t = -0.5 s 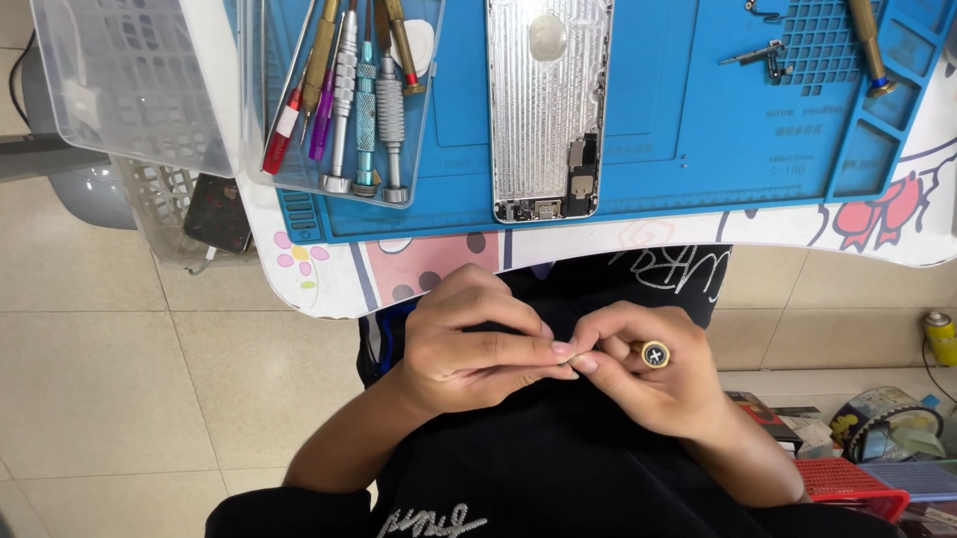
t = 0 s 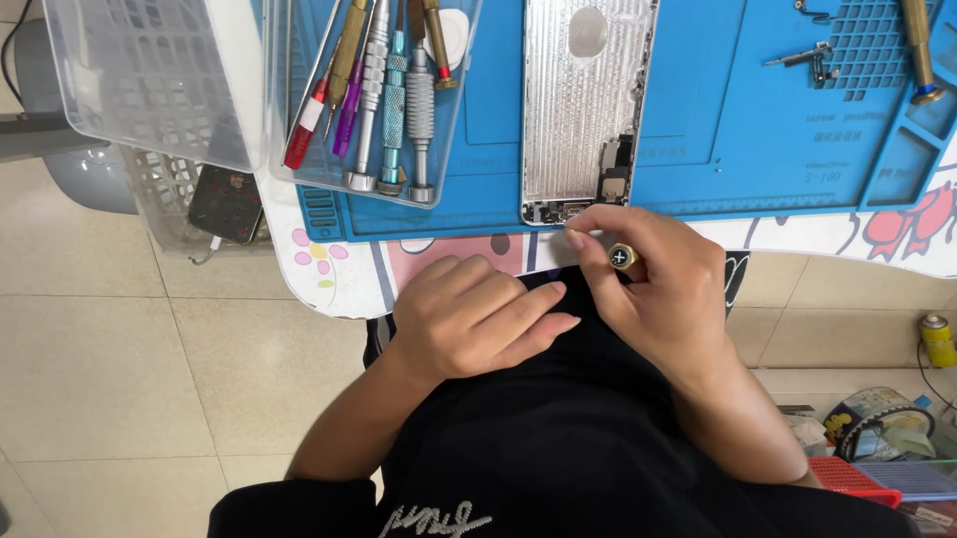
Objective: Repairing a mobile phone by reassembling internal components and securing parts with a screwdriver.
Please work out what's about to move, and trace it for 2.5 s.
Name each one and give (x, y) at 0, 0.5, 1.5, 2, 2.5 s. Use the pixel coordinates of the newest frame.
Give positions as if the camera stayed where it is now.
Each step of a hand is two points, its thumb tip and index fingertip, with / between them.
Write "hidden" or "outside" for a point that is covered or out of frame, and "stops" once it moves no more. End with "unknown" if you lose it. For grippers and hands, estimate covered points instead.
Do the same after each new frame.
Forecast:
gold-capped precision screwdriver: (622, 259) (614, 237) (618, 248) (615, 250) (721, 279)
tiny metal phone part: (567, 227) (562, 217) (558, 212) (560, 208) hidden
left hand: (571, 310)/(551, 282) (575, 306)/(555, 278) (563, 279)/(560, 254) (540, 245)/(551, 206) (541, 242)/(552, 204)
right hand: (579, 232)/(583, 220) (576, 221)/(581, 208) (569, 223)/(575, 202) (574, 228)/(576, 202) (646, 236)/(665, 218)

